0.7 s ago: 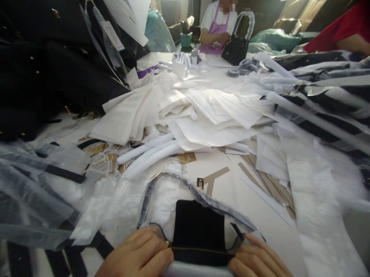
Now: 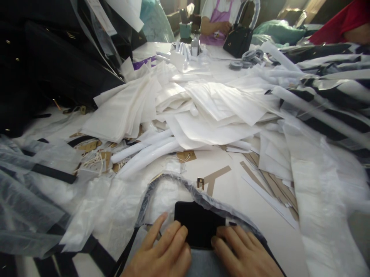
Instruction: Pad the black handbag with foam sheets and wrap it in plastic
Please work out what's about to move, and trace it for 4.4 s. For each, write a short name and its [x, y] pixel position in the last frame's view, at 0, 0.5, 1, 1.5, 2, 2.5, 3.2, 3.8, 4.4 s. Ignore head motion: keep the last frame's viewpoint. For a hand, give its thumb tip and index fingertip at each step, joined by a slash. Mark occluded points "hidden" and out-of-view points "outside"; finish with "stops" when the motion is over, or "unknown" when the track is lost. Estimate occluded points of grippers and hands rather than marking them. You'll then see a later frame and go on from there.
black handbag: [197, 254] [195, 245] [195, 267] outside outside outside outside outside outside
thin translucent protective sheet: [199, 263] [191, 256] [200, 276] outside outside outside outside outside outside
right hand: [229, 257]/[214, 241] [225, 238]/[210, 220] [195, 217]/[194, 197] outside outside outside outside outside outside

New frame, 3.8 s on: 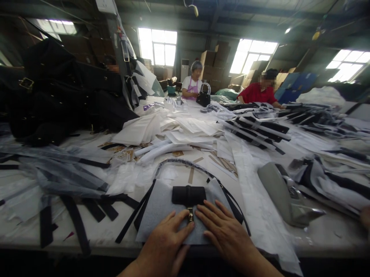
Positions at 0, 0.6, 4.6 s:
right hand: [207, 231]/[196, 213] [191, 214]/[191, 216] [298, 273]/[283, 244]

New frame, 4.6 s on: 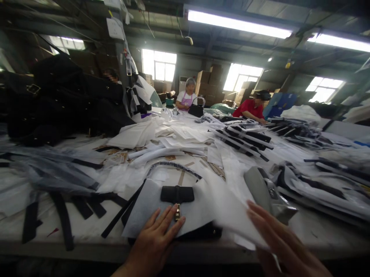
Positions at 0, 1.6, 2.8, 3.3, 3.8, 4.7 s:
thin translucent protective sheet: [171, 209] [170, 207] hidden hidden hidden [153, 196]
white rectangular foam pad: [234, 215] [174, 212] hidden hidden hidden [183, 207]
white foam tube: [151, 156] [151, 156] [151, 156] [149, 156] [193, 118] [190, 226]
left hand: [169, 235]/[183, 221] [181, 235]/[189, 219] unknown
right hand: [259, 244]/[246, 218] [189, 222]/[179, 207] unknown

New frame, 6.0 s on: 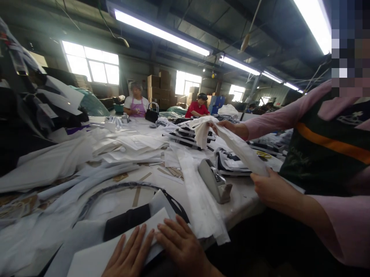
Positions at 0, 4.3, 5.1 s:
black handbag: [130, 239] [115, 230] [106, 197]
thin translucent protective sheet: [87, 239] [58, 239] [99, 195]
white rectangular foam pad: [121, 252] [104, 237] [95, 193]
clear plastic wrapping strip: hidden [182, 184] [143, 236]
right hand: [168, 247]/[159, 238] [167, 156]/[168, 156] [144, 231]/[153, 204]

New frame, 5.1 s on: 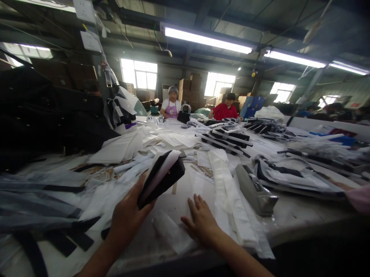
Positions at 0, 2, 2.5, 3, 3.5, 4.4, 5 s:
black handbag: [163, 178] [166, 207] [165, 207] [164, 206] [167, 206] [165, 210] [166, 210]
thin translucent protective sheet: [159, 175] [134, 202] [135, 204] [136, 205] [132, 202] stops
white rectangular foam pad: [156, 173] [170, 212] [168, 213] [167, 213] [168, 211] [165, 213] [167, 214]
clear plastic wrapping strip: [182, 219] [193, 190] [190, 187] [187, 184] [186, 181] [194, 218] [197, 220]
left hand: [153, 194]/[146, 172] [184, 224]/[190, 214] unknown
right hand: [184, 215]/[190, 196] [180, 181]/[182, 181] unknown

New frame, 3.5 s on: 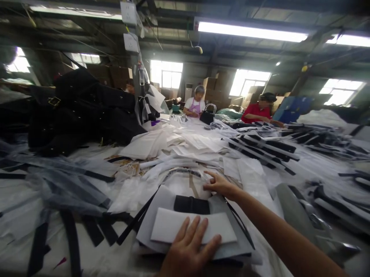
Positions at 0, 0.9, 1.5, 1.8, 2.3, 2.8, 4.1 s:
clear plastic wrapping strip: [213, 192] [227, 248] [233, 254] [227, 250] [227, 245] [227, 250] [227, 248]
left hand: [209, 249]/[222, 239] [207, 248]/[216, 235] [210, 250]/[223, 239] [210, 251]/[222, 241] [211, 254]/[224, 245] [212, 256]/[226, 249] [211, 262]/[224, 246]
right hand: [202, 186]/[203, 174] [241, 260]/[219, 243] [211, 212]/[202, 204] [209, 208]/[208, 211] [209, 209]/[202, 203] [217, 205]/[211, 205] outside

